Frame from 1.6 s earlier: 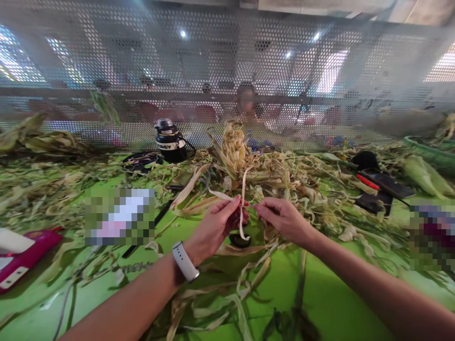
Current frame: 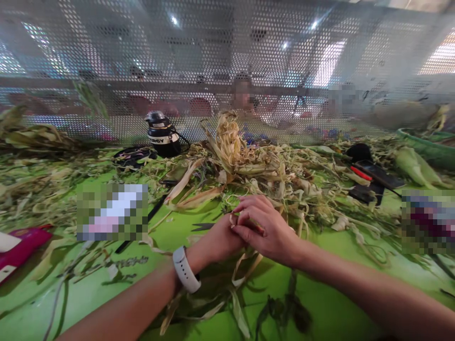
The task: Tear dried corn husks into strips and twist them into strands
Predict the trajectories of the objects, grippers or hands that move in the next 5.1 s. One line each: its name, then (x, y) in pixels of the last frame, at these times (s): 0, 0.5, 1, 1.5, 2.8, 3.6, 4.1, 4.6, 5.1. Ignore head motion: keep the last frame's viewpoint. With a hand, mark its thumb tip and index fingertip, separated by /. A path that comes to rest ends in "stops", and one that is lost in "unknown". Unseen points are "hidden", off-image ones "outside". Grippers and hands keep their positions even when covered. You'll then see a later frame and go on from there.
pale corn husk strips twisted into a strand: (236, 222) (255, 214) (253, 213) (251, 211) (241, 200) (236, 194) (247, 204) (245, 216) (250, 215)
left hand: (255, 235)/(259, 237) (265, 222)/(262, 239) (253, 207)/(260, 223) (260, 217)/(259, 231) (240, 197)/(243, 196) (232, 191)/(239, 194) (256, 210)/(254, 210) (263, 232)/(261, 229) (266, 235)/(264, 238)
right hand: (238, 226)/(241, 227) (254, 195)/(254, 188) (263, 181)/(262, 195) (253, 194)/(263, 210) (236, 221)/(237, 226) (252, 195)/(253, 219) (249, 200)/(248, 197) (238, 224)/(235, 216) (242, 214)/(240, 214)

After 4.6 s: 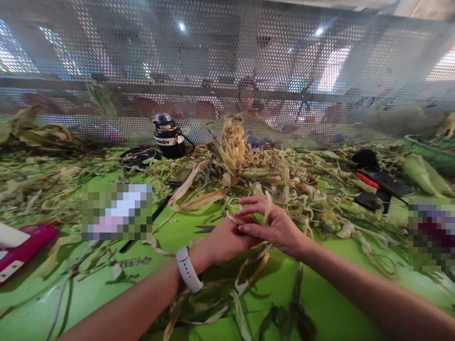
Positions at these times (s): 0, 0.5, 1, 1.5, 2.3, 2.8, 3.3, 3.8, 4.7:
pale corn husk strips twisted into a strand: (249, 220) (254, 219) (260, 221) (255, 216) (243, 200) (243, 201) (243, 205) (247, 204) (247, 207)
left hand: (267, 236)/(265, 234) (270, 240)/(268, 243) (265, 221)/(264, 235) (262, 221)/(261, 228) (241, 198)/(246, 201) (247, 205)/(251, 207) (248, 205)/(249, 202) (252, 214)/(255, 207) (253, 213)/(254, 209)
right hand: (242, 228)/(239, 219) (246, 218)/(244, 217) (264, 192)/(255, 198) (261, 193)/(257, 204) (259, 202)/(254, 200) (252, 223)/(245, 222) (252, 228)/(245, 227) (258, 203)/(256, 205) (253, 204)/(254, 207)

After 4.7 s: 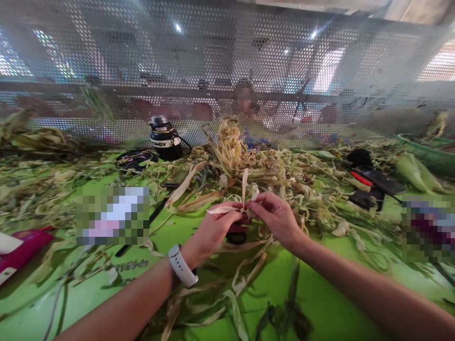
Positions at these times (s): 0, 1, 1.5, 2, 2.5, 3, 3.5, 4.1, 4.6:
pale corn husk strips twisted into a strand: (244, 207) (243, 203) (244, 203) (240, 204) (245, 205) (245, 208) (234, 198) (230, 198) (241, 206)
left hand: (249, 213)/(250, 210) (245, 211)/(245, 205) (249, 211)/(249, 206) (242, 205)/(242, 203) (249, 211)/(249, 207) (247, 210)/(246, 206) (236, 197)/(236, 196) (232, 194)/(229, 196) (240, 208)/(244, 209)
right hand: (249, 205)/(251, 207) (250, 203)/(253, 208) (252, 199)/(251, 204) (249, 212)/(247, 212) (251, 207)/(251, 210) (247, 206)/(250, 211) (246, 217)/(247, 192) (248, 223)/(241, 199) (251, 214)/(248, 213)

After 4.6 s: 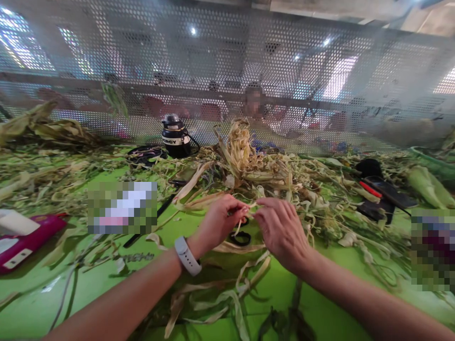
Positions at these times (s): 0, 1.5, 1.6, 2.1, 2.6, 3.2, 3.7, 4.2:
pale corn husk strips twisted into a strand: (248, 208) (258, 218) (257, 217) (251, 211) stops
left hand: (246, 210)/(250, 212) (258, 221)/(255, 220) (258, 223)/(255, 219) (247, 209)/(245, 208) (248, 212)/(246, 214) (251, 214)/(248, 213) (253, 211)/(243, 208) (252, 215)/(245, 211)
right hand: (257, 217)/(255, 215) (259, 205)/(260, 211) (258, 204)/(260, 211) (260, 216)/(256, 211) (258, 228)/(247, 225) (257, 208)/(256, 211) (253, 216)/(255, 223) (253, 212)/(256, 219)

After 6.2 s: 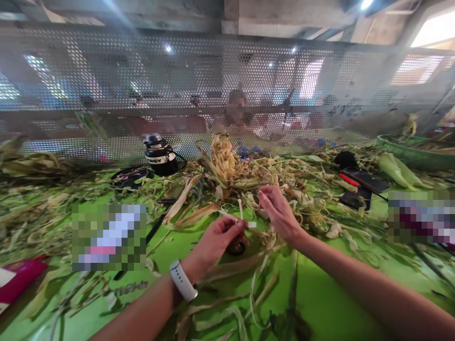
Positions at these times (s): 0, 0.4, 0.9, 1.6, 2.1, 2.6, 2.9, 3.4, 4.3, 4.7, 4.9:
pale corn husk strips twisted into a strand: (243, 220) (241, 215) (239, 211) (255, 240) (246, 222) (244, 220) (249, 220) (245, 215) (240, 222) (245, 223) (244, 224)
left hand: (249, 222)/(247, 229) (245, 217)/(242, 219) (240, 211)/(240, 215) (263, 246)/(256, 259) (248, 220)/(244, 226) (241, 220)/(242, 208) (243, 219)/(243, 210) (243, 216)/(249, 224) (249, 226)/(246, 228) (253, 228)/(250, 239) (253, 233)/(250, 245)
right hand: (260, 196)/(258, 197) (247, 218)/(256, 230) (252, 212)/(255, 217) (244, 221)/(243, 223) (250, 209)/(249, 205) (242, 229)/(245, 226) (246, 222)/(249, 225) (247, 214)/(248, 209) (246, 215)/(244, 216) (243, 217)/(244, 218) (243, 217)/(245, 221)

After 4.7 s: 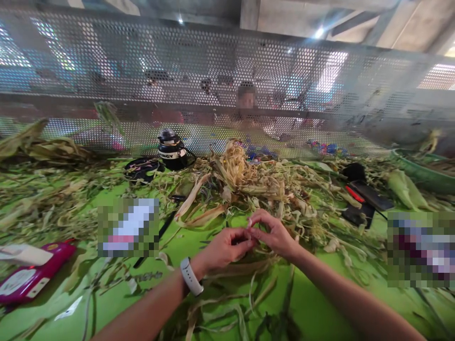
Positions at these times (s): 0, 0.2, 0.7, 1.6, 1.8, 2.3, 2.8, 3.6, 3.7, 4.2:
pale corn husk strips twisted into a strand: (251, 234) (250, 235) (249, 242) (246, 232) (247, 236) (243, 225) (248, 231) (243, 229) stops
left hand: (258, 241)/(254, 248) (258, 246)/(253, 253) (258, 256)/(255, 255) (252, 237)/(250, 243) (254, 240)/(251, 247) (245, 224)/(245, 232) (248, 228)/(249, 232) (248, 226)/(242, 230) (248, 226)/(242, 230) (249, 226)/(245, 227)
right hand: (250, 229)/(250, 228) (249, 229)/(251, 232) (250, 227)/(252, 230) (252, 224)/(259, 236) (253, 222)/(260, 235) (252, 239)/(244, 231) (246, 238)/(247, 242) (255, 224)/(259, 237) stops

